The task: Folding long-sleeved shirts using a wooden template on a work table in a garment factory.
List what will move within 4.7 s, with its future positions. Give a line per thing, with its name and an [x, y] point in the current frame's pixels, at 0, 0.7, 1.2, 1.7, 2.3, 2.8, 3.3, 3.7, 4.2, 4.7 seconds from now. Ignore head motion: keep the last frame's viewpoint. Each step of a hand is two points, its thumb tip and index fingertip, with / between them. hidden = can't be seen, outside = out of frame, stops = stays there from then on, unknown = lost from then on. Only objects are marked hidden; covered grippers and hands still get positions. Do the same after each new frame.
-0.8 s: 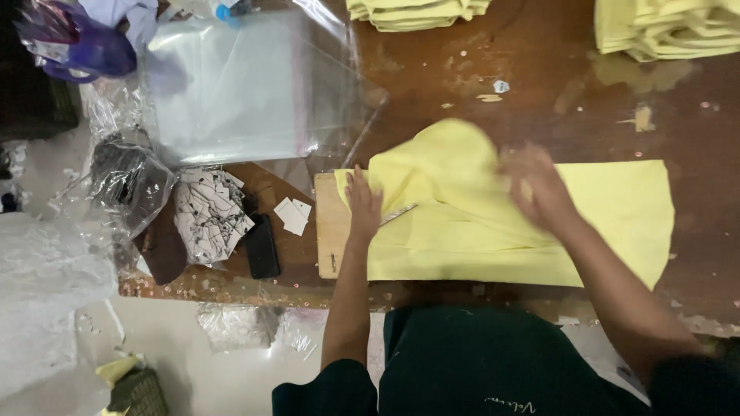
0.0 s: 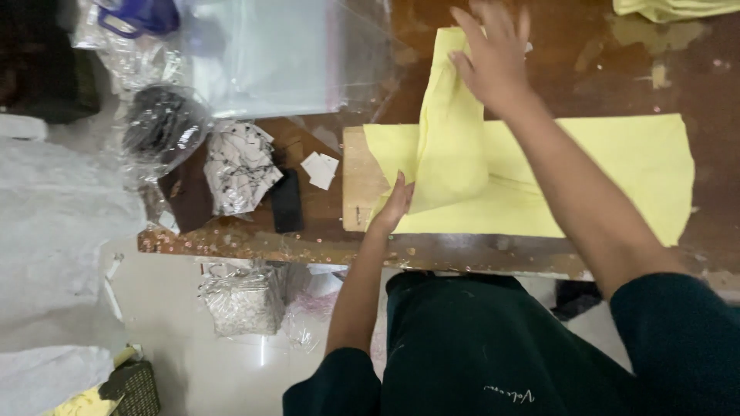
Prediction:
yellow long-sleeved shirt: [515, 181] [516, 180] [516, 180] [516, 180] [516, 180] [516, 180] [519, 177] [491, 179] [502, 179] [503, 180]
left hand: [408, 171]/[426, 173] [415, 182]/[404, 164] [464, 158]/[457, 138] [624, 209]/[645, 178] [637, 223]/[647, 202] [665, 261]/[657, 210] [674, 231]/[669, 211] [577, 229]/[579, 218] [676, 231]/[672, 210] [628, 226]/[629, 193]
right hand: [458, 60]/[456, 37] [466, 157]/[467, 141] [635, 142]/[653, 119] [680, 146]/[692, 123] [618, 171]/[622, 139] [674, 164]/[686, 134] [660, 137]/[659, 138] [603, 125]/[598, 132] [605, 134]/[583, 143] [657, 187]/[641, 176]

